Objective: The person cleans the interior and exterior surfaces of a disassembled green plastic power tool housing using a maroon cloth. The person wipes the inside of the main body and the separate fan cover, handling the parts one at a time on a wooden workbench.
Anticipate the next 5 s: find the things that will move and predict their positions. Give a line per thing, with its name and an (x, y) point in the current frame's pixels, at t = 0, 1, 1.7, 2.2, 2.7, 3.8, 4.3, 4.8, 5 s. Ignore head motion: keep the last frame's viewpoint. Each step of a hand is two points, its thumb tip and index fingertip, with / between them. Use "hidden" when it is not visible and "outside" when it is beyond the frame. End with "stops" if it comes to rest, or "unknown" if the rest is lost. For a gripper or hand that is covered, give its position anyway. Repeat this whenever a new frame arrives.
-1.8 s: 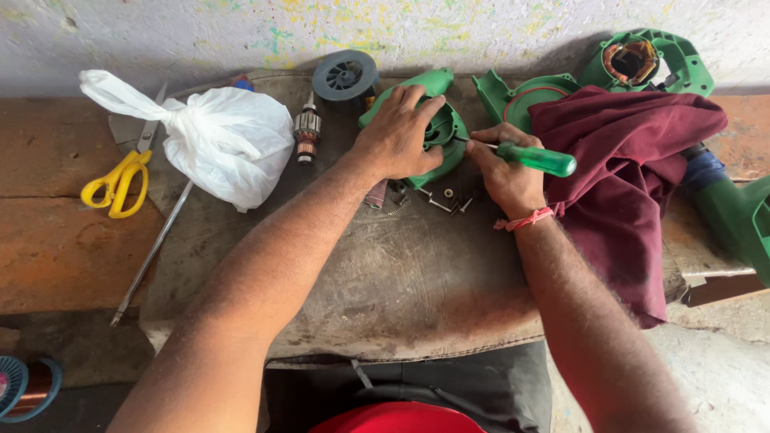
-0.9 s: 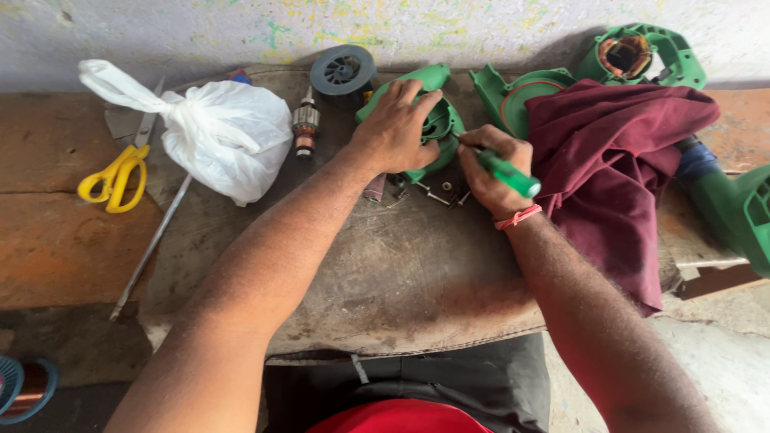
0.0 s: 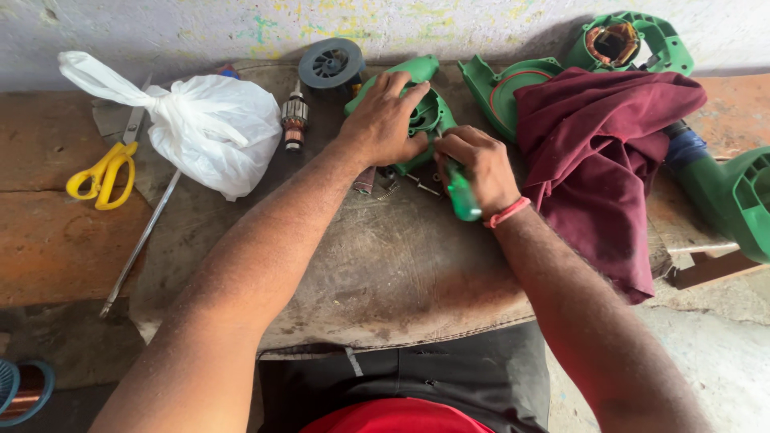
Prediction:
green-handled screwdriver: (456, 183) (488, 155) (486, 150) (491, 156) (483, 163) (455, 91) stops
maroon cloth: (602, 156) (602, 156) (602, 156) (602, 156) (602, 156) (602, 156) (593, 143) (580, 154) (583, 153)
right hand: (440, 158)/(438, 146) (454, 136)/(455, 127) (453, 133)/(455, 124) (449, 147)/(448, 140) (445, 152)/(445, 143) (553, 106)/(563, 110) (654, 106)/(655, 105) (451, 137)/(442, 123) (457, 144)/(443, 131)

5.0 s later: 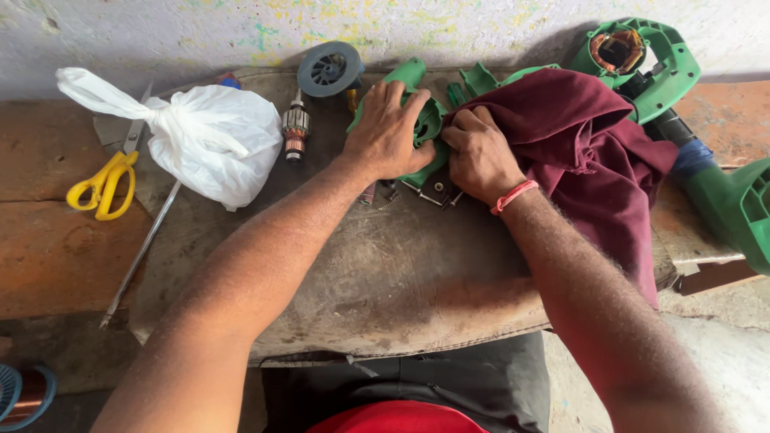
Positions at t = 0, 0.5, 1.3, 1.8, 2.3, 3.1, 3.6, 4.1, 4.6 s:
left hand: (427, 148)/(422, 91) (426, 149)/(423, 95) (422, 150)/(418, 97) (425, 147)/(422, 95) (426, 121)/(421, 95) (421, 120)/(422, 96) stops
right hand: (457, 150)/(443, 138) (458, 146)/(451, 134) (479, 114)/(475, 102) (459, 150)/(443, 137) (439, 171)/(427, 159) (447, 139)/(446, 123) (447, 149)/(438, 141) (454, 126)/(448, 119) (454, 135)/(448, 126)

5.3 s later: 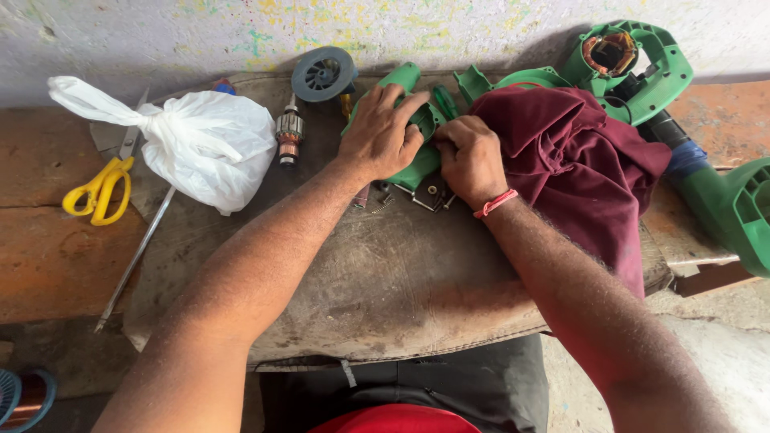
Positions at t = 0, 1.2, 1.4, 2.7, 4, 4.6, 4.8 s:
right hand: (443, 141)/(440, 135) (448, 126)/(448, 121) (444, 131)/(439, 126) (445, 127)/(447, 124) (433, 170)/(419, 162) (452, 138)/(448, 123) (447, 160)/(443, 146)

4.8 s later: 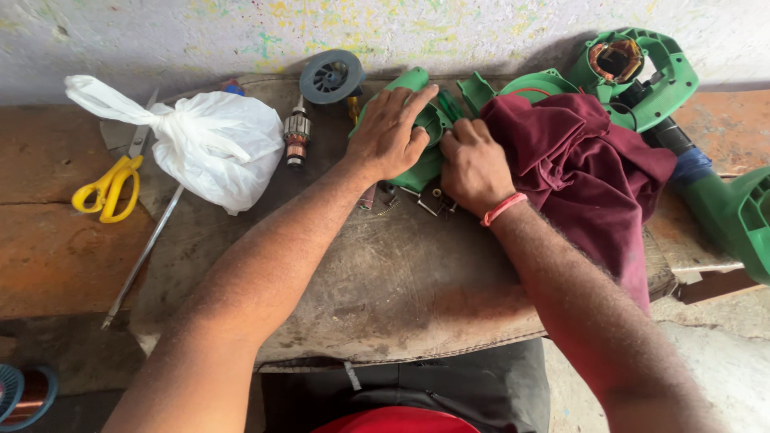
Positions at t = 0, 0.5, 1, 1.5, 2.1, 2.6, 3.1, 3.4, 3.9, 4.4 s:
green plastic fan housing: (426, 125) (422, 124) (423, 129) (422, 125) (422, 129) (422, 126) (418, 135) (420, 130) (413, 120) (395, 96)
left hand: (418, 130)/(430, 85) (416, 128)/(429, 85) (422, 131)/(430, 89) (417, 127)/(429, 88) (417, 121)/(429, 87) (414, 123)/(429, 87) (430, 118)/(421, 77) (443, 158)/(413, 85) (408, 146)/(423, 79) (388, 126)/(399, 58)
right hand: (451, 161)/(448, 147) (419, 187)/(406, 177) (474, 128)/(470, 117) (432, 182)/(430, 174) (459, 132)/(457, 120) (424, 181)/(428, 172) (510, 119)/(501, 107) (527, 109)/(526, 98) (528, 106)/(530, 97) (528, 105)/(535, 106)

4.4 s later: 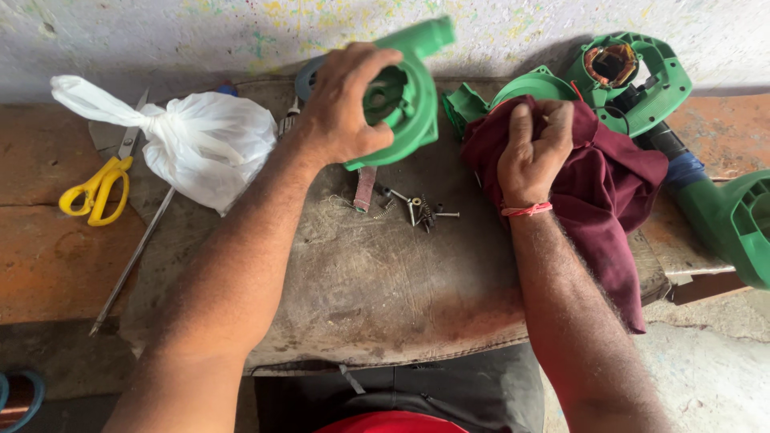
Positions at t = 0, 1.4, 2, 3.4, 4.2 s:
green plastic fan housing: (391, 96) (421, 131) stops
maroon cloth: (579, 185) (571, 183) (573, 182) (577, 188) (587, 167)
left hand: (383, 126)/(395, 58) (420, 159)/(432, 100) (417, 155)/(430, 95) (417, 158)/(429, 95) (426, 165)/(432, 95)
right hand: (524, 107)/(531, 108) (441, 157)/(445, 139) (495, 123)/(499, 115) (500, 137)/(500, 124) (461, 122)/(436, 100)

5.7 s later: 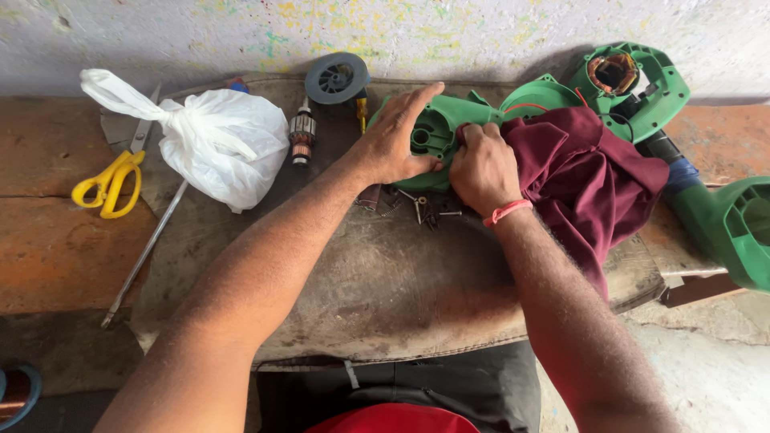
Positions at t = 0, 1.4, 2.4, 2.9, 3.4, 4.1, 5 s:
green plastic fan housing: (433, 135) (444, 94) (454, 79) (454, 91) (459, 88) (458, 74) (453, 92)
maroon cloth: (577, 180) (578, 178) (576, 172) (575, 176) (580, 178) (567, 168) (571, 178)
left hand: (440, 166)/(441, 84) (444, 125)/(419, 37) (437, 83)/(427, 100) (446, 82)/(435, 105) (448, 86)/(436, 105) (425, 68)/(427, 101) (435, 77)/(426, 107)
right hand: (465, 149)/(462, 135) (512, 125)/(525, 121) (434, 139)/(429, 121) (480, 107)/(471, 97) (476, 108)/(473, 100) (416, 150)/(408, 135) (484, 110)/(489, 74)

